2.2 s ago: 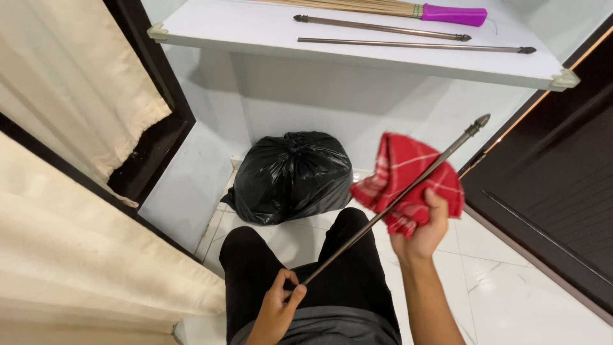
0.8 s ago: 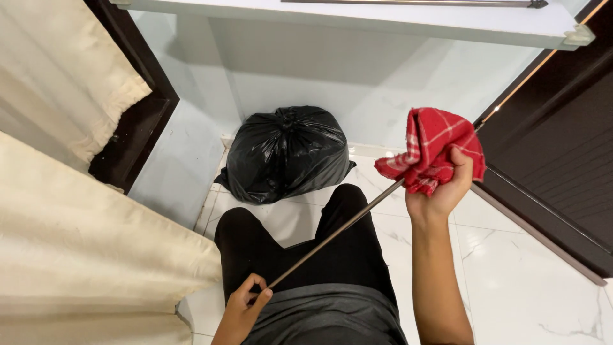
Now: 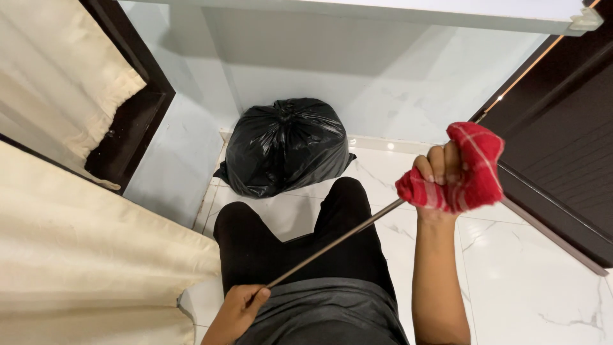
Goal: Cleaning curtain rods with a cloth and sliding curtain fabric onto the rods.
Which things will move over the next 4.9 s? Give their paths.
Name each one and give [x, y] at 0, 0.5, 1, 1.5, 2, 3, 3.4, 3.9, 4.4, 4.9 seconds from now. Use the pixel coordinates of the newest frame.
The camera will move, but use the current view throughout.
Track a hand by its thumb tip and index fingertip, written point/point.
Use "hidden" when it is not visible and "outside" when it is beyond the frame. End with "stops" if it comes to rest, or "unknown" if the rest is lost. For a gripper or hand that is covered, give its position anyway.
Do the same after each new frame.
red checked cloth: [462, 171] [454, 163] [398, 136] [381, 185] [382, 184] [431, 132] [444, 134] [328, 184] [327, 191] [433, 154]
metal curtain rod with finial: [372, 220] [369, 215] [322, 205] [307, 233] [308, 233] [331, 209] [345, 208] [315, 200] [324, 191] [308, 191]
left hand: [267, 285]/[256, 300] [268, 285]/[256, 300] [227, 291]/[214, 314] [213, 287]/[201, 301] [214, 283]/[202, 295] [242, 281]/[230, 300] [254, 271]/[242, 288] [263, 266]/[255, 282] [266, 264]/[260, 279] [262, 260]/[259, 275]
right hand: [488, 154]/[461, 166] [485, 144]/[450, 159] [396, 131]/[400, 125] [375, 188]/[395, 193] [376, 182]/[392, 193] [429, 143]/[430, 137] [448, 140]/[454, 135] [322, 217]/[329, 190] [324, 196]/[326, 173] [394, 174]/[387, 183]

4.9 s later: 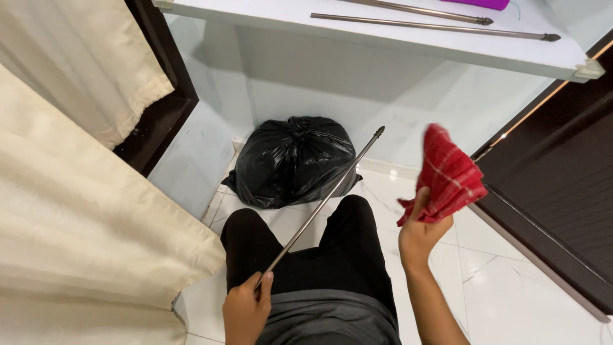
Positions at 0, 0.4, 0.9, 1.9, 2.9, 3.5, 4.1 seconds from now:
red checked cloth: [447, 177] [302, 247] [304, 253] [348, 199] [578, 177] [530, 237] [514, 233]
metal curtain rod with finial: [321, 206] [336, 205] [345, 208] [339, 212] [396, 129] [454, 63] [424, 77]
thinner metal curtain rod with finial: [436, 27] [436, 27] [436, 27] [436, 27] [436, 27] [436, 27] [450, 85]
left hand: [271, 271]/[266, 286] [277, 280]/[275, 284] [280, 283]/[277, 276] [272, 287]/[271, 287] [252, 185]/[247, 189] [342, 64]/[345, 53] [319, 70]/[315, 66]
right hand: [408, 194]/[400, 203] [300, 260]/[298, 242] [307, 263]/[306, 243] [320, 232]/[331, 206] [603, 190]/[607, 175] [555, 243]/[559, 227] [537, 237]/[540, 223]

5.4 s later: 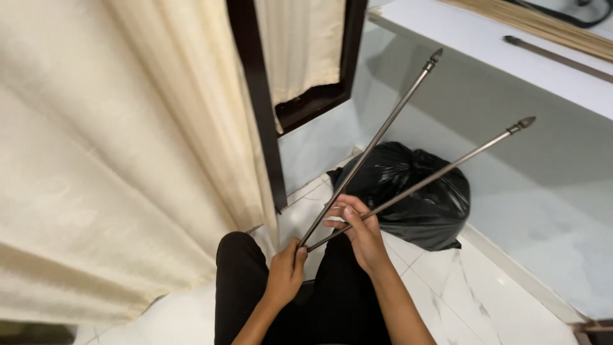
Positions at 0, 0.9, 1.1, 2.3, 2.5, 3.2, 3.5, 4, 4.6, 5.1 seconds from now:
metal curtain rod with finial: [369, 150] [327, 121] [314, 126] [330, 87] [344, 91] [334, 87] [328, 100] [297, 150] [320, 238] [296, 238]
thinner metal curtain rod with finial: [421, 184] [308, 152] [298, 143] [253, 129] [263, 133] [273, 139] [290, 119] [276, 162] [306, 231] [298, 232]
cream patterned curtain: [120, 153] [120, 153] [139, 139] [141, 152] [124, 163] [128, 182] [135, 178] [166, 161] [178, 159] [182, 159]
left hand: [304, 247]/[303, 251] [268, 269]/[268, 258] [275, 265]/[275, 254] [207, 252]/[221, 248] [248, 257]/[247, 258] [206, 262]/[196, 262] [190, 288]/[198, 286] [217, 273]/[211, 273] [205, 268]/[200, 275] [215, 259]/[197, 265]
right hand: [346, 208]/[339, 194] [304, 166]/[312, 157] [297, 159]/[305, 167] [333, 55]/[327, 70] [345, 60]/[339, 78] [317, 79]/[317, 87] [308, 109]/[307, 111] [324, 185]/[327, 180] [341, 233]/[343, 233] [322, 236]/[320, 229]

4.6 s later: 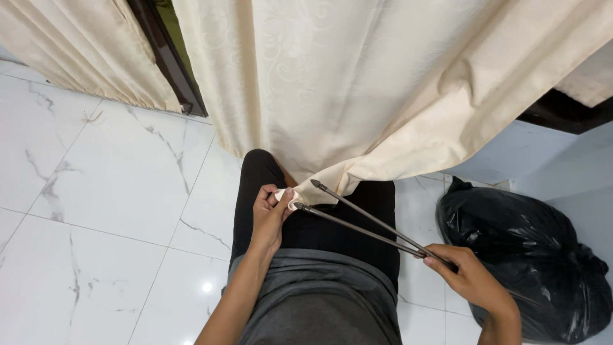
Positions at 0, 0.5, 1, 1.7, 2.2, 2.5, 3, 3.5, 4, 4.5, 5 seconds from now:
metal curtain rod with finial: [397, 245] [384, 233] [367, 230] [309, 165] [330, 193] [356, 203] [352, 206] [331, 191] [325, 189] [292, 189] [269, 175]
thinner metal curtain rod with finial: [412, 243] [422, 250] [370, 226] [316, 130] [349, 191] [385, 209] [393, 204] [377, 190] [365, 214] [376, 216] [361, 199]
cream patterned curtain: [354, 86] [360, 89] [362, 86] [344, 82] [334, 91] [353, 96] [354, 94] [349, 97] [349, 95] [354, 101] [356, 110]
left hand: [289, 190]/[281, 191] [302, 190]/[284, 181] [353, 206]/[347, 202] [328, 176]/[317, 158] [283, 160]/[285, 153] [336, 187]/[340, 193] [300, 174]/[298, 176] [331, 189]/[337, 197] [344, 199]/[348, 206] [242, 148]/[251, 153] [271, 174]/[277, 184]
right hand: [424, 260]/[424, 261] [411, 253]/[414, 244] [363, 225]/[365, 222] [323, 185]/[324, 174] [357, 211]/[360, 208] [381, 219]/[382, 215] [392, 223]/[391, 224] [376, 219]/[375, 216] [379, 232]/[377, 228] [393, 239]/[391, 236] [369, 224]/[369, 219]

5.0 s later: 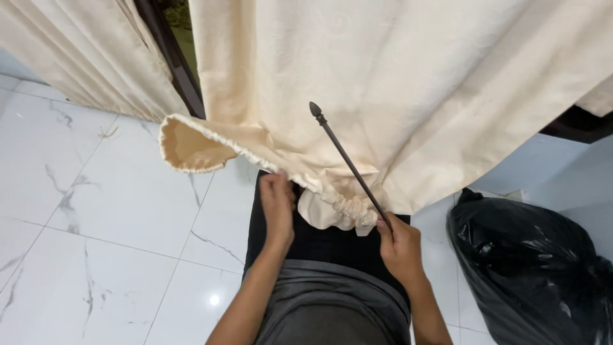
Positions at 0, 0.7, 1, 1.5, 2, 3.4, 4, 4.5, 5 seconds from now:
metal curtain rod with finial: [278, 171] [256, 202] [254, 192] [259, 194] [258, 190] [238, 199] [222, 198] [254, 200] [245, 203]
thinner metal curtain rod with finial: [369, 195] [340, 212] [335, 204] [339, 208] [343, 204] [444, 215] [470, 217] [454, 217] [441, 209]
cream patterned curtain: [364, 105] [342, 99] [339, 98] [347, 99] [358, 101] [356, 108] [349, 104] stops
left hand: [280, 169]/[286, 179] [243, 185]/[245, 180] [299, 198]/[302, 214] [240, 183]/[250, 182] [278, 185]/[284, 196] [220, 186]/[225, 195] [214, 185]/[221, 191] [256, 188]/[262, 200] [251, 190]/[260, 199]
right hand: [378, 219]/[377, 215] [354, 225]/[352, 219] [350, 220]/[349, 218] [353, 221]/[352, 217] [357, 223]/[355, 217] [455, 208]/[438, 212] [467, 208]/[447, 213] [386, 204]/[363, 198] [392, 207]/[378, 203]

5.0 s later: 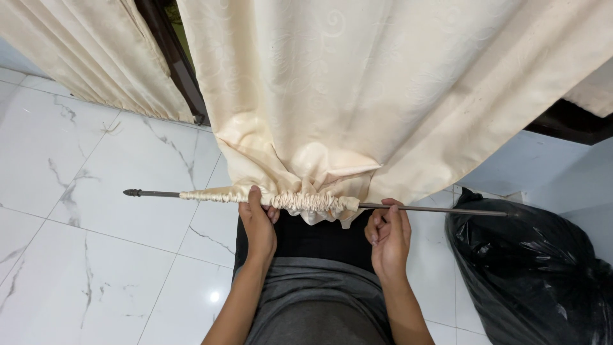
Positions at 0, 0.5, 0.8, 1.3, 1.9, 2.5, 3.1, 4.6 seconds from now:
metal curtain rod with finial: [249, 198] [255, 201] [257, 203] [247, 202] [222, 202] [227, 188] [232, 178] [234, 193]
thinner metal curtain rod with finial: [445, 210] [451, 207] [454, 207] [452, 202] [408, 201] [415, 207] [424, 211] [429, 218]
cream patterned curtain: [354, 101] [356, 102] [356, 103] [348, 100] [346, 102] [350, 107] [366, 108] [353, 111]
left hand: [255, 186]/[264, 195] [261, 188]/[270, 198] [266, 191]/[275, 199] [252, 190]/[261, 196] [227, 188]/[236, 196] [228, 177]/[235, 184] [311, 194]/[300, 180] [192, 193]/[188, 182]
right hand: [396, 207]/[382, 202] [374, 214]/[373, 218] [361, 218]/[370, 215] [384, 203]/[390, 195] [473, 199]/[481, 194] [476, 209]/[480, 210] [479, 217]/[482, 216] [492, 220]/[494, 221]

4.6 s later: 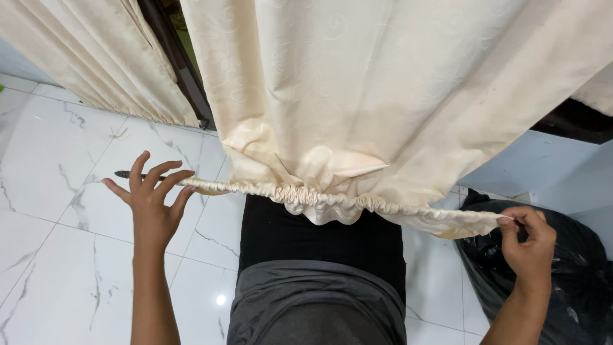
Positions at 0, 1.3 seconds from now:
metal curtain rod with finial: [239, 188] [253, 184]
left hand: [198, 188]/[194, 177] [199, 177]/[178, 160]

